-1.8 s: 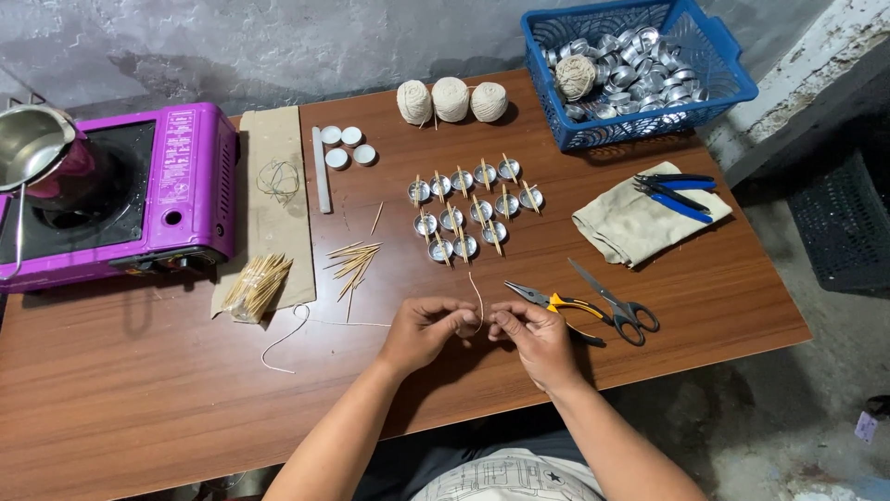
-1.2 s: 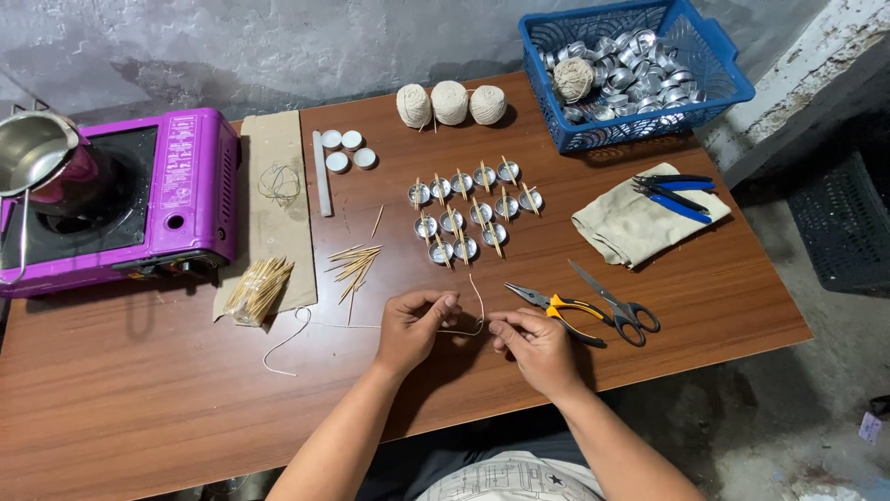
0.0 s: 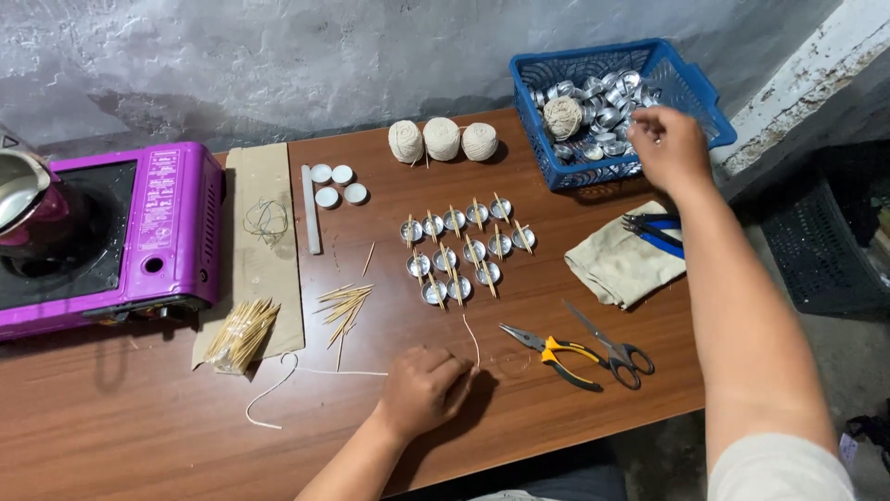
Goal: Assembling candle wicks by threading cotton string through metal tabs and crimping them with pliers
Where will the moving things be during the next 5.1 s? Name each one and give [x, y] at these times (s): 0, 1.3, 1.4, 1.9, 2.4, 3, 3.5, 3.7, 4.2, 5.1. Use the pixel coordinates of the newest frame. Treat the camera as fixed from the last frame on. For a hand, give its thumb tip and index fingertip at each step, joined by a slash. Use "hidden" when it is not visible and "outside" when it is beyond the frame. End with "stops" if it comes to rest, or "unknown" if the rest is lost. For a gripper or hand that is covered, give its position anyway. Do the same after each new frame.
aluminium tealight cup: hidden [627, 87] [624, 92] [628, 93] [644, 103] [468, 362] [466, 357] [467, 358] stops
left hand: [475, 369]/[467, 368] [474, 361]/[464, 363] [475, 361]/[464, 363] [472, 365]/[460, 370] [468, 364]/[456, 369] [481, 396]/[476, 337] [472, 367]/[463, 343] [469, 370]/[467, 339] [471, 375]/[475, 338] [472, 382]/[474, 342]
right hand: [630, 128]/[632, 116] [624, 77]/[623, 83] [620, 86]/[623, 86] [634, 81]/[631, 74] [629, 108]/[638, 87] [469, 378]/[474, 328] [468, 381]/[471, 339] [465, 378]/[464, 343] [465, 378]/[474, 350] [461, 383]/[475, 351]

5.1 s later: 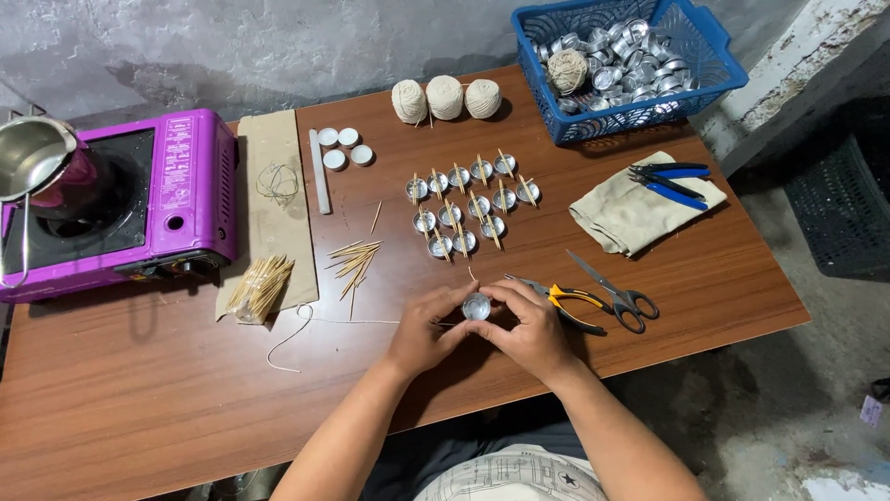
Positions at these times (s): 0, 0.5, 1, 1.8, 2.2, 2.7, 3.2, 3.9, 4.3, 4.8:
aluminium tealight cup: [476, 306] [527, 230] [518, 224] stops
pair of wooden toothpicks: hidden hidden hidden hidden hidden hidden [343, 258] [364, 259] [357, 260] [349, 257]
left hand: [479, 326]/[480, 286] [479, 318]/[476, 289] [468, 306]/[466, 286] [339, 260]/[339, 262] [335, 265]/[348, 243] [335, 260]/[345, 238] [337, 254]/[344, 249] [352, 256]/[378, 245] [360, 250]/[374, 256] [340, 242]/[357, 270]
right hand: [468, 323]/[480, 293] [524, 242]/[528, 211] [509, 255]/[508, 233] [445, 370]/[448, 369] [445, 366]/[448, 368] [445, 366]/[448, 366] [450, 375]/[454, 376] [456, 352]/[448, 329] [455, 356]/[435, 351] [483, 349]/[478, 348]

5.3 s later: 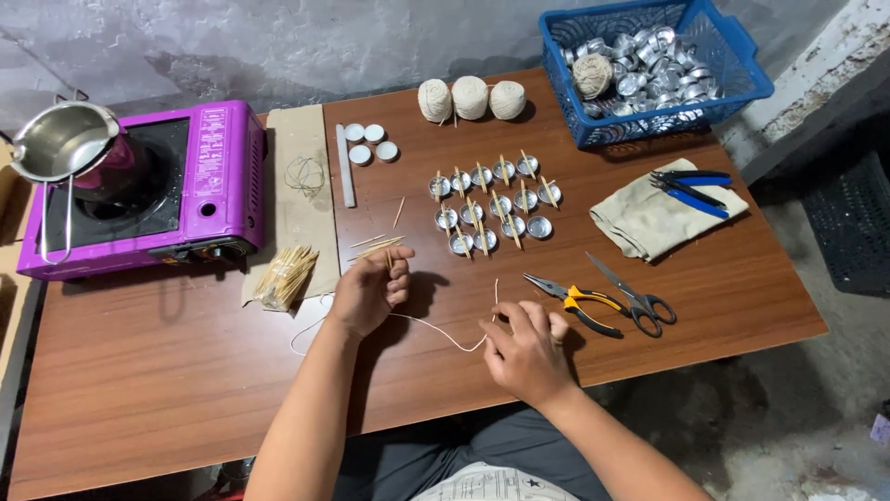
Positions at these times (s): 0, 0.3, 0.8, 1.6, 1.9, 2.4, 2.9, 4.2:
white cotton wick string: [403, 316] [404, 315] [423, 329] [411, 325] [425, 325] [441, 300] [434, 307] [419, 307]
pair of wooden toothpicks: [388, 257] [406, 258] [439, 291] [431, 281] [454, 288] [467, 285] [462, 284] [437, 263]
left hand: [382, 266]/[410, 251] [407, 271]/[427, 254] [450, 300]/[459, 303] [427, 281]/[436, 282] [454, 293]/[463, 299] [470, 286]/[477, 292] [462, 284]/[469, 288] [438, 267]/[447, 265]
right hand: [491, 336]/[485, 330] [487, 326]/[490, 329] [504, 320]/[498, 324] [531, 297]/[528, 297] [494, 327]/[498, 301] [486, 293]/[479, 276] [491, 290]/[488, 288] [507, 276]/[507, 273]

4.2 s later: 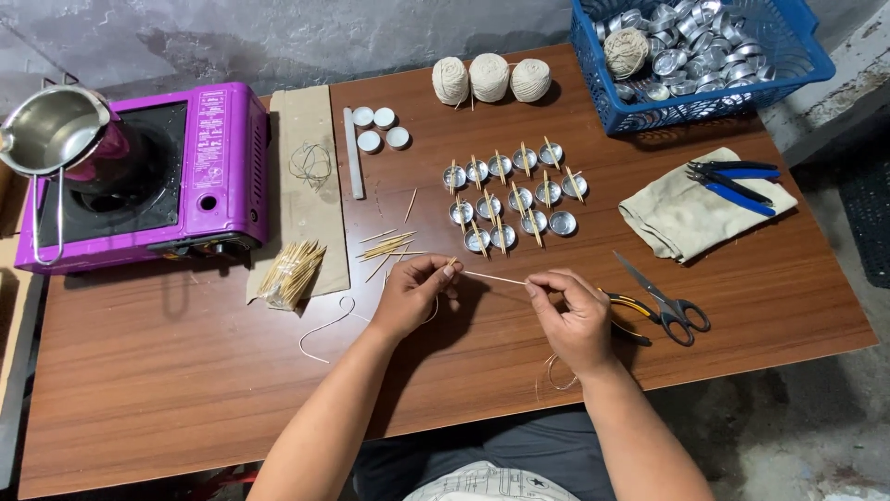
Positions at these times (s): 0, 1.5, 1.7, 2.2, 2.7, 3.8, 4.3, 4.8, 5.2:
white cotton wick string: [432, 312] [454, 320] stops
pair of wooden toothpicks: [452, 264] [494, 297] [499, 299] [500, 302] [498, 303] [496, 294] [496, 294] [495, 298] [490, 299]
left hand: [453, 269]/[463, 267] [498, 310]/[496, 296] [501, 313]/[499, 302] [504, 315]/[499, 306] [503, 313]/[499, 304] [496, 306]/[490, 290] [498, 308]/[498, 290] [494, 315]/[504, 288] [497, 318]/[498, 298]
right hand: [529, 284]/[530, 280] [520, 289]/[516, 284] [519, 288]/[516, 286] [518, 290]/[513, 292] [511, 296]/[508, 298] [513, 296]/[503, 296] [516, 297]/[504, 298] [510, 301]/[502, 302] [509, 303]/[500, 302]

